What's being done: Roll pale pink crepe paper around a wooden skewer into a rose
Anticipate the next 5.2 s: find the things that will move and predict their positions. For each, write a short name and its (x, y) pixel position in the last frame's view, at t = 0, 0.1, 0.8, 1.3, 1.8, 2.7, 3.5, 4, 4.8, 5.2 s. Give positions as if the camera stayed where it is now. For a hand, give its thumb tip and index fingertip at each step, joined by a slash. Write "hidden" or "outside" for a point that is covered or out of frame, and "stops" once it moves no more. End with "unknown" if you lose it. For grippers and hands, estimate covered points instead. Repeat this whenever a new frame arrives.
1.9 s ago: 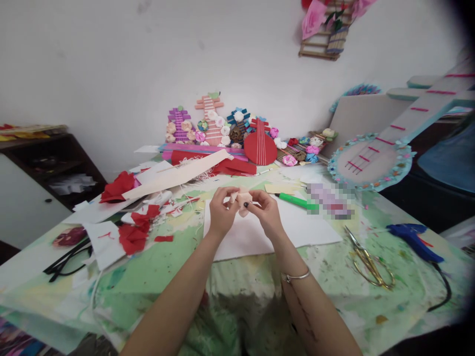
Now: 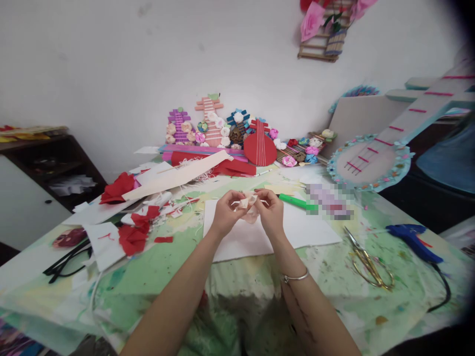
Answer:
left hand: (250, 206)/(244, 200) (249, 203)/(242, 201) (245, 204)/(236, 202) (249, 204)/(239, 199) (249, 205)/(247, 197) (250, 206)/(246, 194) (241, 204)/(241, 191) (242, 198)/(242, 194) stops
right hand: (256, 199)/(256, 198) (255, 199)/(255, 198) (251, 201)/(251, 197) (252, 204)/(255, 195) (254, 204)/(253, 196) (253, 201)/(252, 196) (246, 204)/(247, 191) (249, 205)/(246, 193) (252, 201)/(249, 198) (253, 200)/(250, 198)

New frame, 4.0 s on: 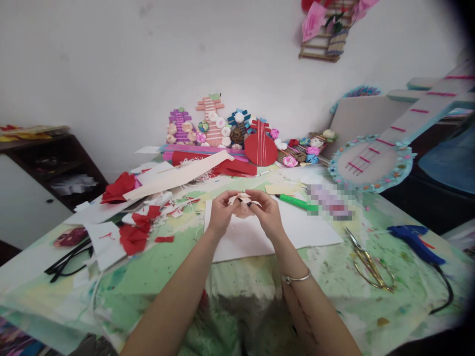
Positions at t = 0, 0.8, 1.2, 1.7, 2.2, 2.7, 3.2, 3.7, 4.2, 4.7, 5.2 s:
right hand: (250, 205)/(246, 193) (253, 202)/(249, 198) (253, 200)/(250, 199) (252, 203)/(247, 204) (250, 204)/(252, 195) (250, 203)/(247, 201) (252, 202)/(247, 199) (251, 202)/(249, 199) (252, 203)/(247, 205) (250, 200)/(248, 192) (253, 202)/(251, 192)

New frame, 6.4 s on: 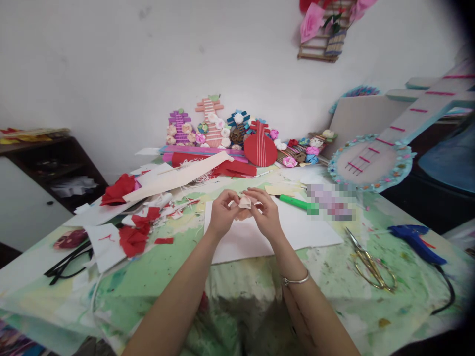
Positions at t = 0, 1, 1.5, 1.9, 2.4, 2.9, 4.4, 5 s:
left hand: (247, 203)/(238, 202) (247, 202)/(250, 198) (240, 205)/(247, 204) (250, 205)/(249, 198) (246, 201)/(246, 199) (246, 202)/(244, 197) (237, 200)/(237, 199) (245, 200)/(245, 197)
right hand: (250, 203)/(243, 194) (254, 202)/(249, 198) (256, 203)/(257, 191) (252, 203)/(252, 192) (249, 203)/(253, 197) (252, 200)/(253, 197) (248, 206)/(249, 191) (249, 201)/(246, 198)

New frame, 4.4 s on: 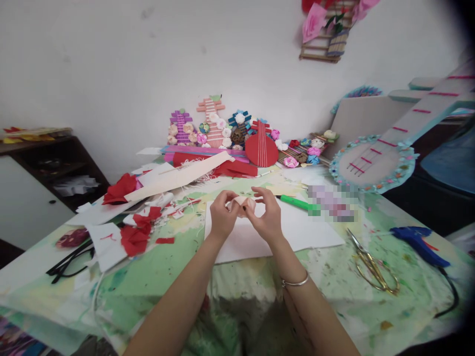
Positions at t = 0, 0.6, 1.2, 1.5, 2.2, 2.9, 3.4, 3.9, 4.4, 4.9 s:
pale pink crepe paper rose: (246, 206) (246, 206) (246, 210) (247, 211) (245, 210) (243, 207) (243, 206) (239, 209) (239, 205) (236, 208)
left hand: (238, 200)/(237, 199) (245, 201)/(246, 197) (247, 204)/(244, 203) (248, 206)/(245, 204) (242, 205)/(244, 202) (236, 191)/(250, 192) (236, 192)/(247, 195) (238, 197)/(247, 196) (236, 196)/(243, 195) (237, 197)/(240, 194)
right hand: (249, 206)/(250, 191) (250, 201)/(247, 198) (249, 206)/(249, 202) (250, 206)/(252, 205) (255, 207)/(249, 206) (246, 211)/(245, 191) (254, 201)/(248, 193) (248, 210)/(238, 200) (253, 204)/(247, 196) (247, 211)/(236, 206)

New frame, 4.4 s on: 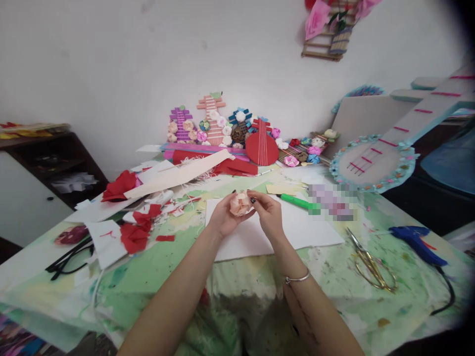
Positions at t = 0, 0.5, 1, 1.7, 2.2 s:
right hand: (255, 202)/(248, 195) (248, 209)/(237, 204) (247, 211)/(237, 205) (247, 208)/(242, 209) (248, 204)/(244, 203)

